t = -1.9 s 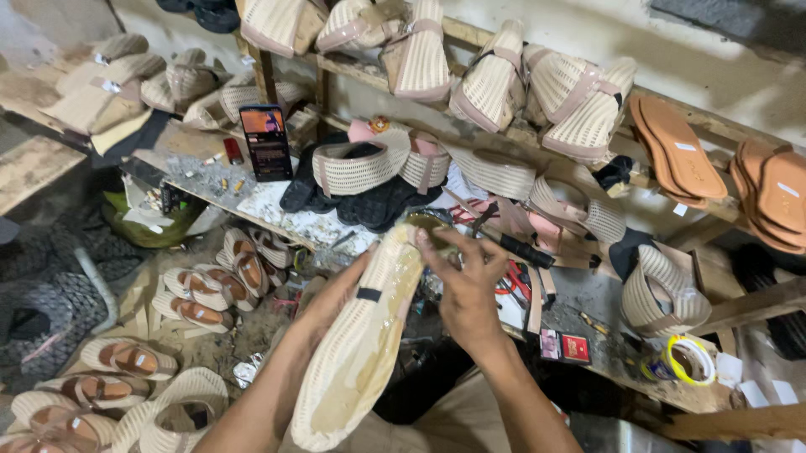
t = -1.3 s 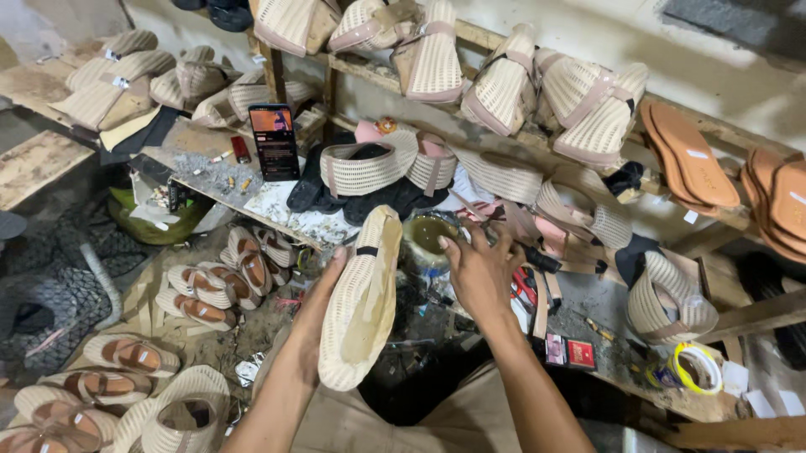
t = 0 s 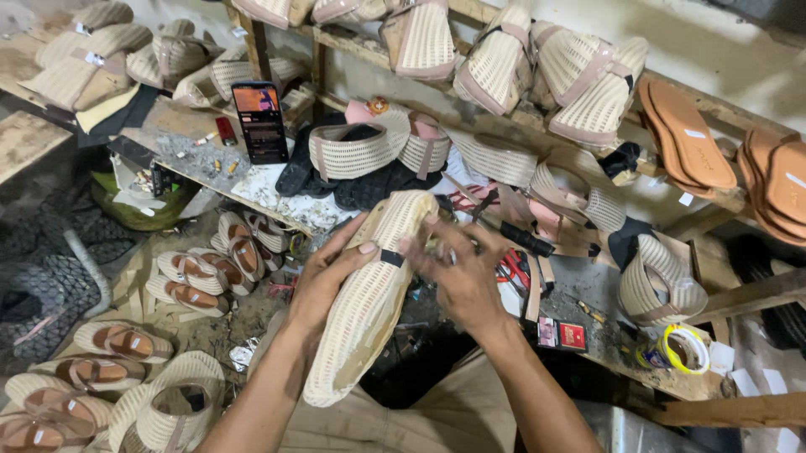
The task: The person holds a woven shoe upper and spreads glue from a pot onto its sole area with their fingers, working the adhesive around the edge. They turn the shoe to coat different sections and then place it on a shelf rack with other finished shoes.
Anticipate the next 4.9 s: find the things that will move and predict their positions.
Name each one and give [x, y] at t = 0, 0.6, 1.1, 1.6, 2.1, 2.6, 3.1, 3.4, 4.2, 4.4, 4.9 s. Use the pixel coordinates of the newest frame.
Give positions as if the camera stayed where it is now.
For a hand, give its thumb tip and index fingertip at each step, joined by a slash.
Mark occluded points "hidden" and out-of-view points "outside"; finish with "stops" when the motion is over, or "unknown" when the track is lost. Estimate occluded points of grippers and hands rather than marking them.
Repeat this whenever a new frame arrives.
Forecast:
cream woven shoe upper on a last: [369, 297] [365, 271] [379, 271] [382, 276] [365, 276] [349, 259] [356, 256] [367, 246] [393, 246] [403, 254] [394, 271]
left hand: [373, 245]/[374, 212] [348, 240]/[340, 208] [373, 237]/[354, 203] [375, 243]/[364, 209] [354, 225]/[386, 220] [318, 231]/[360, 231] [334, 234]/[328, 219] [363, 234]/[335, 201] [388, 229]/[365, 191] [390, 230]/[375, 200] [385, 236]/[398, 216]
right hand: [440, 257]/[399, 247] [425, 246]/[432, 228] [423, 268]/[411, 233] [438, 256]/[407, 227] [427, 275]/[381, 262] [429, 245]/[414, 215] [441, 237]/[445, 235] [410, 283]/[397, 240] [437, 284]/[415, 265] [449, 279]/[423, 250] [474, 247]/[472, 217]

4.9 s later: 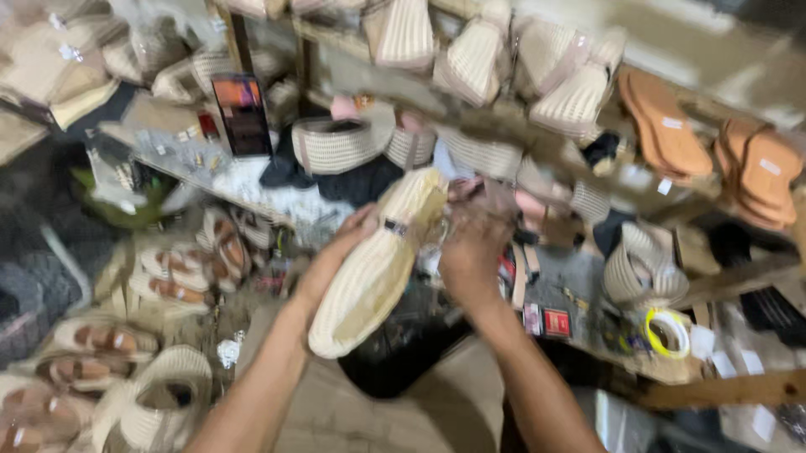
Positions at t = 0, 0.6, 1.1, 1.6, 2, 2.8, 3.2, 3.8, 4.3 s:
cream woven shoe upper on a last: [378, 262] [341, 237] [352, 234] [376, 226] [365, 227] [340, 238] [352, 235] [367, 232] [352, 231]
left hand: [369, 226]/[382, 207] [315, 221]/[346, 216] [330, 213]/[330, 189] [358, 213]/[350, 181] [347, 213]/[339, 180] [319, 214]/[325, 210] [338, 214]/[313, 198] [355, 221]/[335, 187] [315, 206]/[359, 199]
right hand: [458, 237]/[455, 207] [417, 232]/[429, 201] [426, 219]/[435, 214] [422, 264]/[380, 248] [385, 312]/[351, 308] [409, 224]/[419, 208] [402, 270]/[385, 242] [410, 272]/[378, 247] [348, 309]/[342, 277]

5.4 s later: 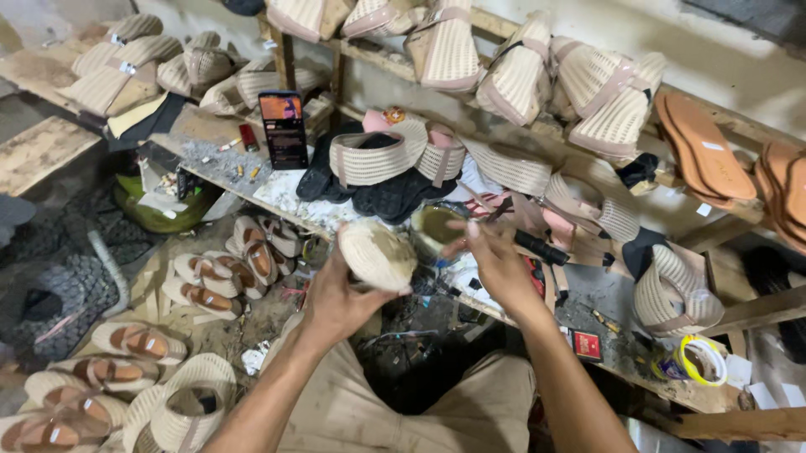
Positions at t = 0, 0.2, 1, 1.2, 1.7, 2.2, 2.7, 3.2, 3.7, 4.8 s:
cream woven shoe upper on a last: [377, 254] [409, 272] [429, 280] [426, 277] [425, 281] [425, 280] [398, 252] [402, 237] [415, 245] [408, 288]
left hand: [397, 291]/[349, 218] [402, 289]/[391, 265] [418, 309]/[436, 272] [428, 291]/[431, 287] [419, 293]/[431, 287] [414, 287]/[420, 278] [401, 280]/[394, 214] [415, 280]/[379, 203] [425, 287]/[398, 207] [410, 264]/[413, 213]
right hand: [464, 233]/[446, 235] [455, 311]/[435, 267] [474, 321]/[451, 276] [467, 329]/[439, 304] [484, 315]/[451, 294] [450, 326]/[448, 324] [444, 290]/[433, 278] [457, 234]/[461, 226] [471, 260]/[446, 242] [477, 227]/[452, 190]

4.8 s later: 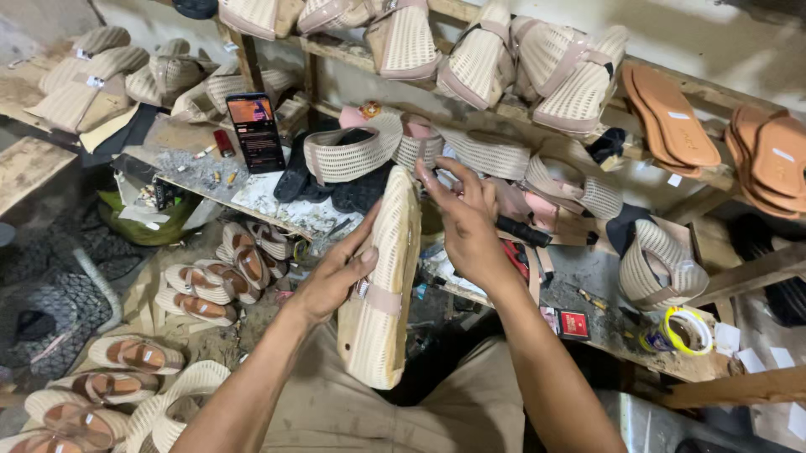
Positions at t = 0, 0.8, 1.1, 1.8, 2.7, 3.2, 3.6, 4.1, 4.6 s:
cream woven shoe upper on a last: [382, 279] [369, 299] [370, 296] [369, 256] [493, 84] hidden hidden hidden hidden
left hand: [380, 255]/[383, 204] [366, 264]/[391, 226] [359, 251]/[388, 227] [318, 232]/[372, 225] [401, 221]/[424, 173] unknown
right hand: [447, 214]/[417, 178] [459, 228]/[420, 203] [431, 252]/[391, 248] [417, 271]/[421, 237] [499, 226]/[556, 165] [468, 321]/[475, 284] [476, 315]/[486, 280] [477, 298]/[504, 262] [471, 277]/[496, 249]

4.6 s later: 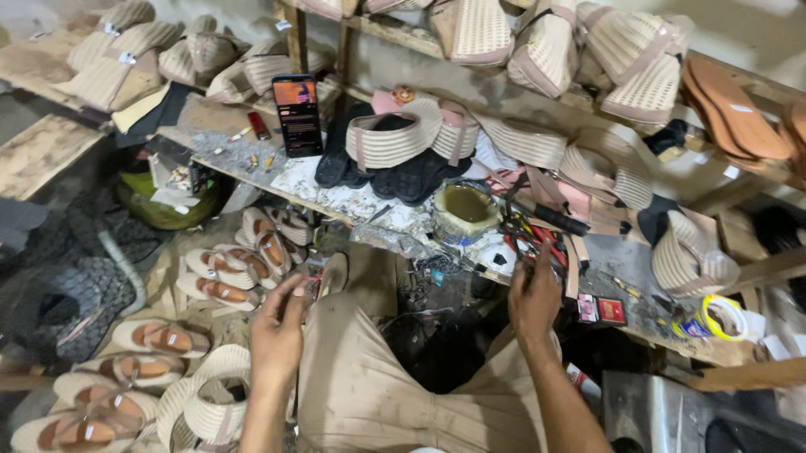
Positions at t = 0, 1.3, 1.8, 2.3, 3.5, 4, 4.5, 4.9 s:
cream woven shoe upper on a last: hidden outside [533, 293] [409, 307] [436, 272] [446, 271] [439, 262] [443, 291]
left hand: [301, 294]/[303, 279] outside [510, 267]/[550, 262] [378, 278]/[409, 279] [428, 232]/[436, 216] [448, 227]/[447, 209] [446, 220]/[433, 198] [452, 242]/[455, 222]
right hand: [518, 264]/[545, 238] [541, 235]/[571, 206] [676, 262]/[721, 205] [497, 199]/[521, 165] [498, 264]/[471, 224] [494, 265]/[474, 231] [507, 284]/[473, 264] [522, 254]/[490, 224]

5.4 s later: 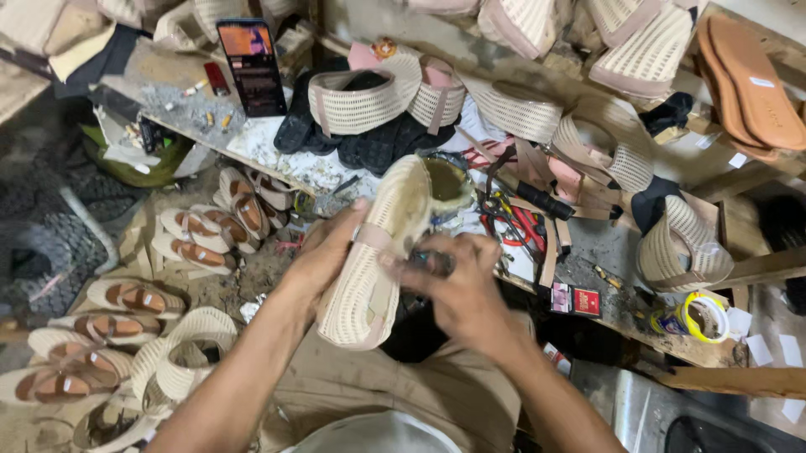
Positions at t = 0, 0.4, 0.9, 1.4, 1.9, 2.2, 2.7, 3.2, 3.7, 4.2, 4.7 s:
cream woven shoe upper on a last: [375, 254] [358, 233] [398, 213] [395, 210] [402, 233] [394, 227] [388, 226] [342, 217] [330, 219] [398, 212] [403, 221]
left hand: [358, 205]/[384, 212] [323, 217]/[353, 206] [379, 192]/[387, 170] [387, 188]/[385, 160] [381, 198]/[406, 191] [368, 195]/[398, 206] [364, 190]/[397, 194] [326, 235]/[348, 217] [329, 253]/[311, 206] [390, 249]/[388, 187] [407, 267]/[402, 197]
right hand: [442, 271]/[403, 251] [438, 196]/[446, 185] [429, 273]/[414, 234] [450, 286]/[418, 263] [465, 245]/[440, 203] [456, 247]/[437, 217] [414, 295]/[399, 277] [406, 205]/[432, 140] [446, 193]/[455, 179] [449, 272]/[429, 209] [457, 275]/[433, 226]

